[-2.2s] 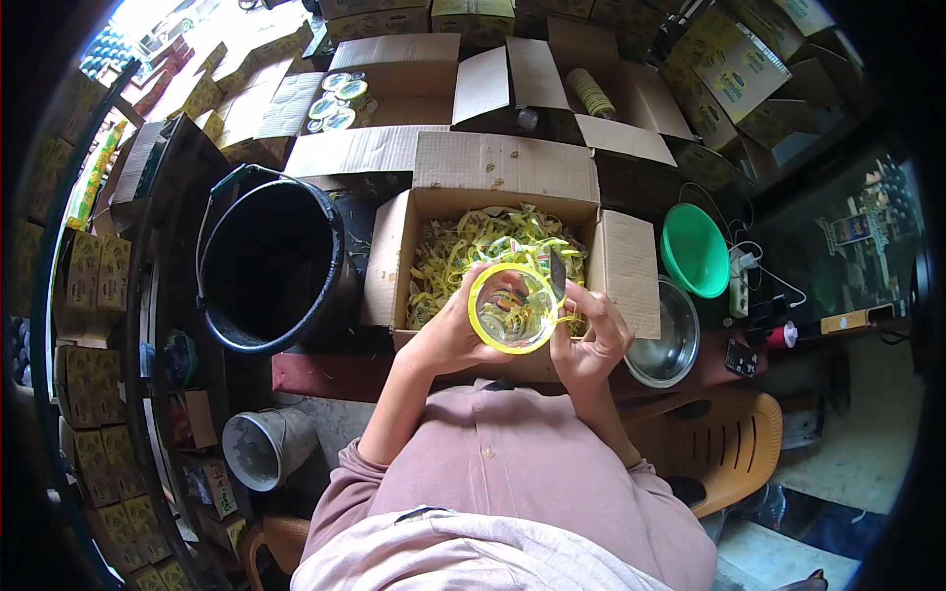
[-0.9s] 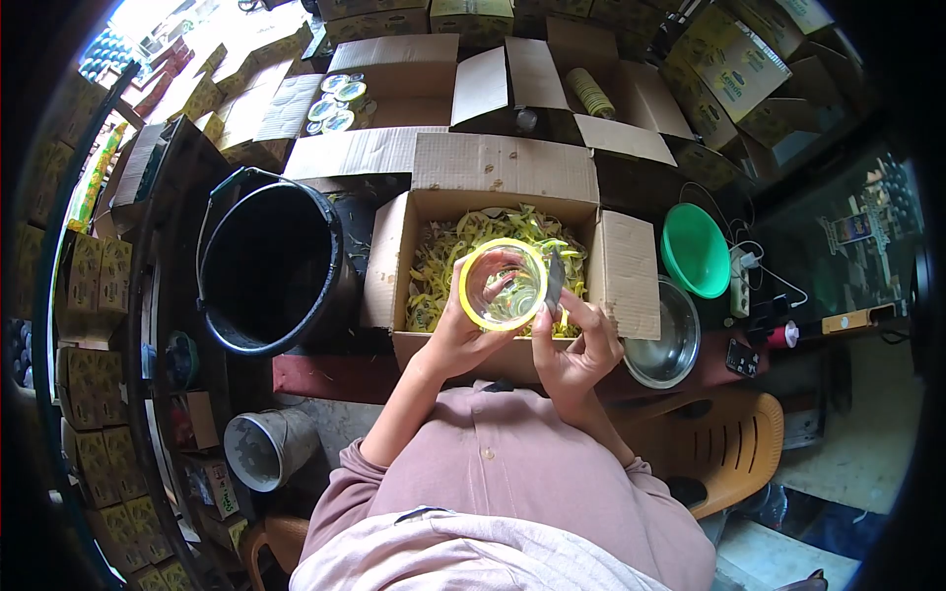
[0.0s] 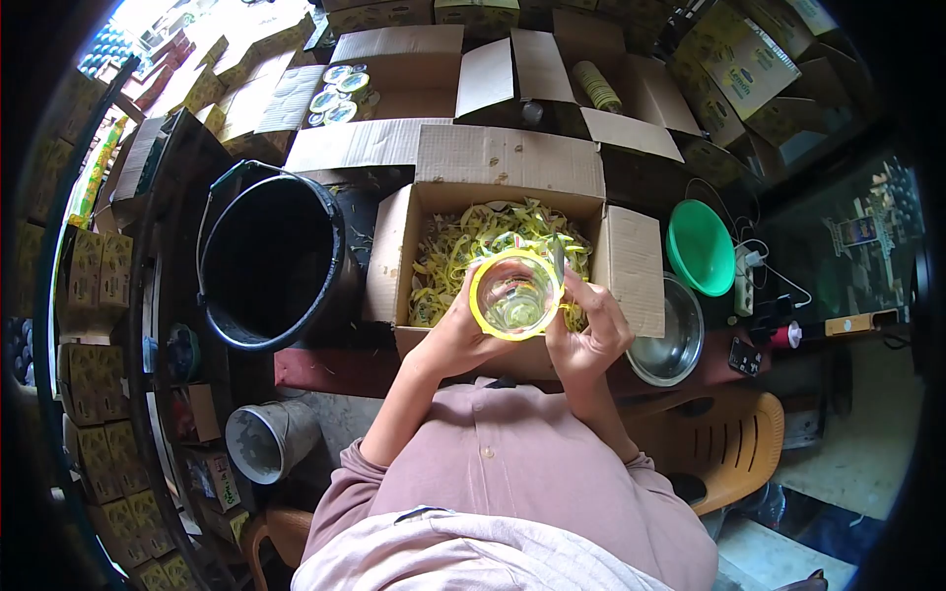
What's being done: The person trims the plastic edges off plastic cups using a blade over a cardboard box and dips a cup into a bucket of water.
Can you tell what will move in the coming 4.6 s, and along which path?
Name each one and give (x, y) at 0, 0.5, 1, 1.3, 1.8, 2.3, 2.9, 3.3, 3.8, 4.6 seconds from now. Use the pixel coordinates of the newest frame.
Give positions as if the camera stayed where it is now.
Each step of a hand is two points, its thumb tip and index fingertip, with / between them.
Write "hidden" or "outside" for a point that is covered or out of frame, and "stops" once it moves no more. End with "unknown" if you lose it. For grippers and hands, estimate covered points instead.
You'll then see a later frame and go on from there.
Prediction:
flat metal blade: (559, 260) (553, 265) (551, 259) (552, 262) (561, 268) (558, 276) (573, 266) (558, 281) (557, 284) (567, 283)
left hand: (529, 334)/(514, 260) (502, 303)/(500, 246) (520, 333)/(511, 259) (521, 356)/(525, 281) (523, 321)/(508, 256) (523, 330)/(510, 259) (520, 332)/(510, 259) (526, 328)/(507, 252) (524, 327)/(504, 258) (528, 335)/(514, 263)
right hand: (555, 297)/(566, 269) (552, 297)/(559, 274) (554, 301)/(559, 272) (556, 303)/(562, 274) (554, 302)/(567, 276) (554, 304)/(564, 281) (564, 302)/(576, 275) (551, 310)/(563, 293) (556, 308)/(563, 289) (558, 311)/(573, 290)

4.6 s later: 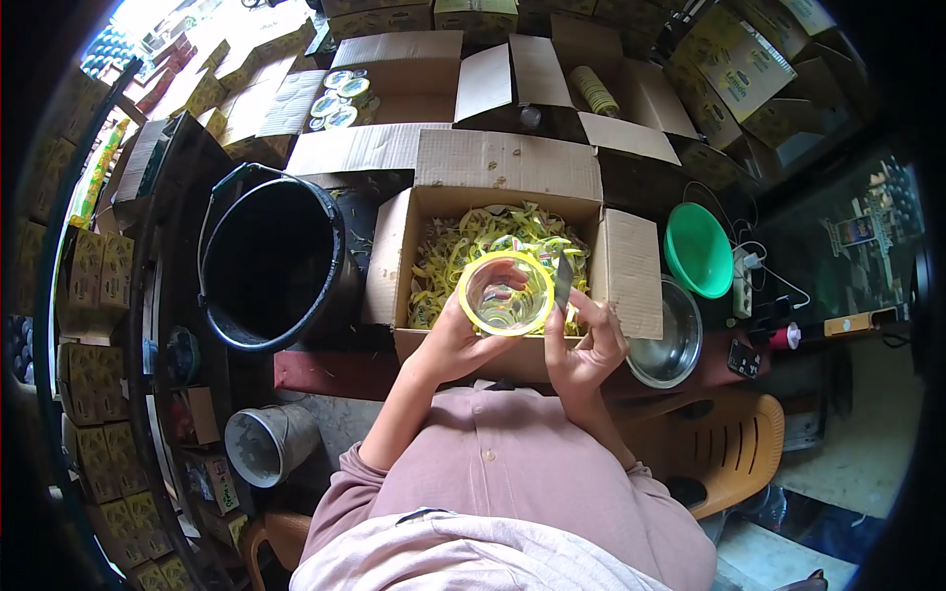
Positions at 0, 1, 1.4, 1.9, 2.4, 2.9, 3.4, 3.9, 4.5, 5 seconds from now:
clear plastic cup with yellow rim: (506, 294) (472, 283) (481, 285) (501, 300) (497, 302) (496, 302) (491, 296) (495, 292) (499, 294) (482, 300)
flat metal blade: (563, 282) (572, 256) (537, 272) (549, 259) (548, 272) (551, 276) (563, 271) (548, 278) (556, 262) (580, 257)
left hand: (525, 334)/(511, 263) (499, 317)/(474, 246) (512, 324)/(486, 251) (523, 343)/(507, 266) (516, 343)/(502, 268) (516, 344)/(503, 267) (511, 335)/(493, 264) (519, 333)/(500, 260) (513, 326)/(500, 257) (477, 311)/(487, 254)
right hand: (555, 310)/(569, 289) (574, 287)/(586, 253) (540, 302)/(547, 281) (549, 293)/(559, 268) (544, 304)/(552, 283) (546, 307)/(555, 289) (554, 302)/(565, 282) (546, 307)/(557, 289) (551, 295)/(562, 271) (572, 288)/(585, 269)

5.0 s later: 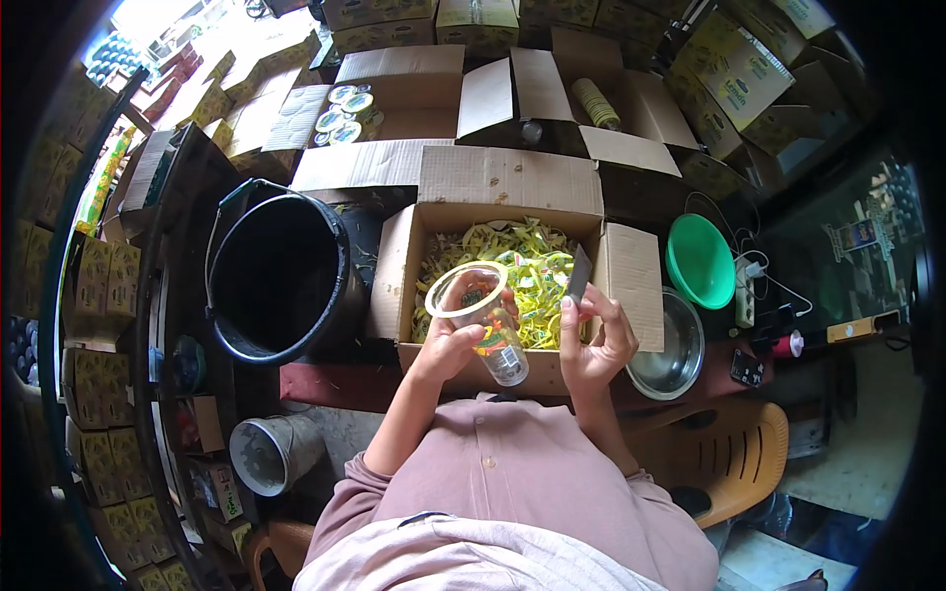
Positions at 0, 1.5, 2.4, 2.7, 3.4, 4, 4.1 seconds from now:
clear plastic cup with yellow rim: (482, 318) (562, 397) (555, 395) (543, 401) (518, 382) (487, 359) (481, 356)
flat metal blade: (578, 275) (659, 340) (672, 354) (642, 366) (636, 356) hidden hidden
left hand: (476, 329)/(487, 272) (548, 388)/(566, 342) (539, 386)/(560, 339) (524, 395)/(546, 348) (532, 396)/(519, 336) (515, 385)/(487, 315) (506, 379)/(480, 312)
right hand: (569, 305)/(583, 287) (658, 342)/(669, 325) (667, 367)/(679, 346) (631, 370)/(648, 350) (623, 357)/(636, 357) (676, 357)/(680, 356) (673, 346)/(676, 344)

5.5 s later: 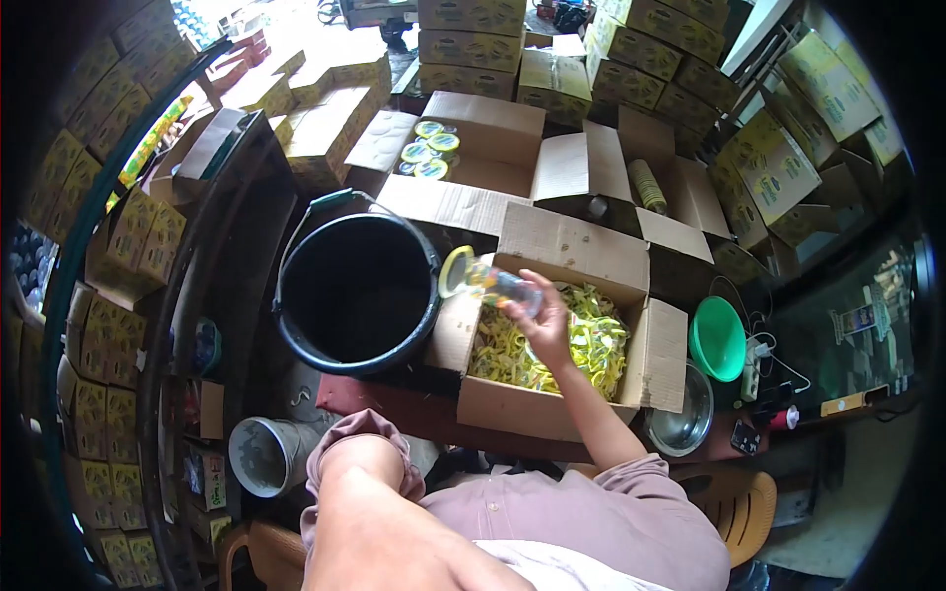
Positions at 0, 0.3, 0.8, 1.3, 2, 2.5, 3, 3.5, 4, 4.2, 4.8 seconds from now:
clear plastic cup with yellow rim: (491, 284) (633, 218) (596, 211) (589, 212) (597, 208) stops
plastic cup with yellow lemon lid: (430, 171) (430, 171) (430, 171) (430, 171) (430, 171) (439, 173) (500, 204) (477, 358) (340, 302) (340, 301) (347, 306)
left hand: outside (369, 318)/(382, 298) (372, 301)/(362, 309) (373, 301)/(358, 305) (317, 314)/(320, 314) (326, 312)/(327, 316) (393, 316)/(360, 297) (506, 371)/(485, 341) (351, 295)/(337, 282) (351, 295)/(338, 283) (362, 302)/(346, 285)
right hand: (507, 306)/(522, 274) (636, 230)/(654, 220) (598, 214)/(601, 197) (589, 218)/(599, 188) (451, 167)/(464, 170) (446, 172)/(452, 172) (525, 206)/(520, 204) (599, 353)/(586, 338) (671, 403)/(676, 396) (692, 412)/(698, 408) (659, 417)/(667, 412)

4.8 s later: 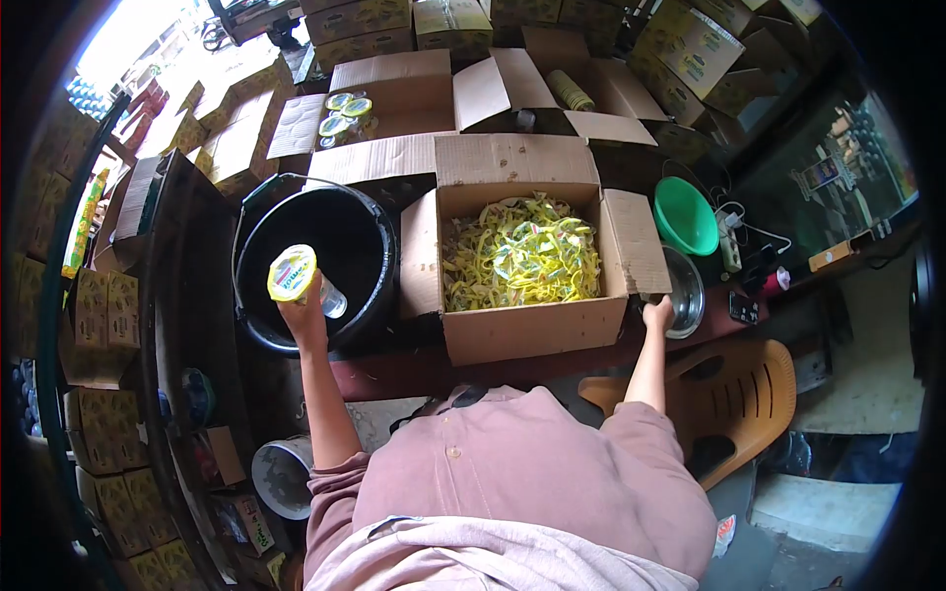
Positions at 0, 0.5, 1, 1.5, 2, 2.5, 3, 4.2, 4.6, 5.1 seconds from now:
flat metal blade: (647, 300) (644, 301) (696, 319) (376, 211) (300, 271) (298, 275) (302, 275) (293, 257) (291, 259) (304, 263)
left hand: (316, 272)/(297, 263) (319, 270)/(301, 259) (322, 275)/(300, 263) (344, 284)/(315, 261) (344, 284)/(315, 256) (346, 284)/(316, 255) (346, 283)/(318, 255) (332, 274)/(290, 260) stops
right hand: (651, 304)/(657, 297) (648, 306)/(655, 308) (705, 315)/(701, 313) (388, 220)/(374, 196) (338, 257)/(298, 269) (340, 263)/(301, 273) (338, 267)/(306, 273) (321, 263)/(299, 252) (321, 268)/(300, 256) (332, 271)/(311, 262)

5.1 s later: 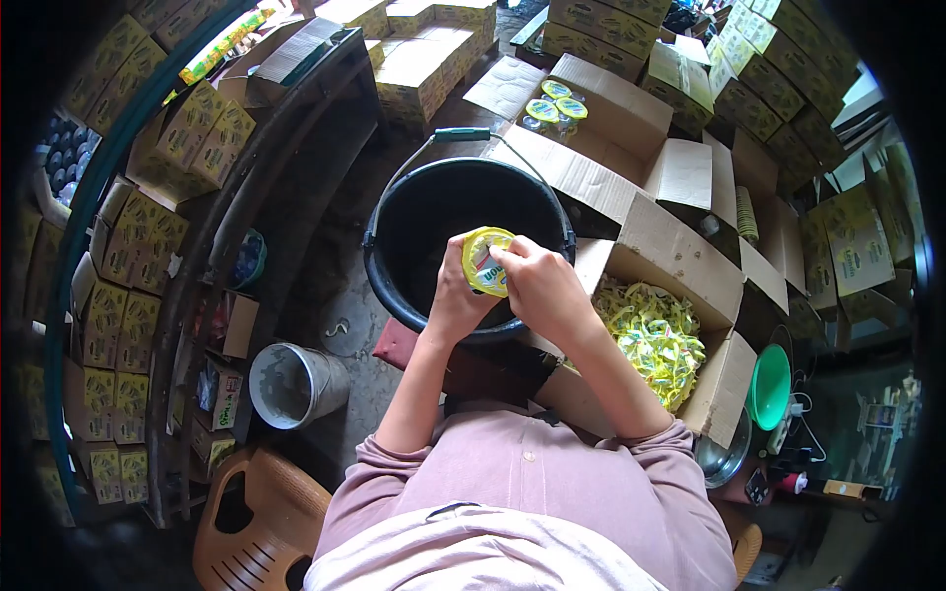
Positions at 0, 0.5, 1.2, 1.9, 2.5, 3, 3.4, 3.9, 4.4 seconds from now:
flat metal blade: (492, 251) (514, 272) (569, 293) (584, 294) (691, 374) (733, 417) (736, 409) (732, 384) (704, 373)
plastic cup with yellow lemon lid: (489, 262) (492, 258) (441, 246) (443, 277) (467, 297) (483, 288) (487, 288) (478, 301) (632, 267)
left hand: (510, 283)/(481, 237) (511, 276)/(480, 235) (464, 262)/(477, 238) (461, 287)/(466, 267) (475, 324)/(461, 289) (494, 311)/(473, 278) (493, 311)/(471, 275) (480, 326)/(452, 301) (636, 289)/(631, 244)
right hand: (517, 279)/(500, 256) (548, 298)/(528, 278) (567, 320)/(583, 279) (579, 318)/(596, 284) (682, 390)/(703, 367) (720, 433)/(740, 417) (728, 425)/(743, 410) (724, 401)/(739, 385) (697, 390)/(714, 367)

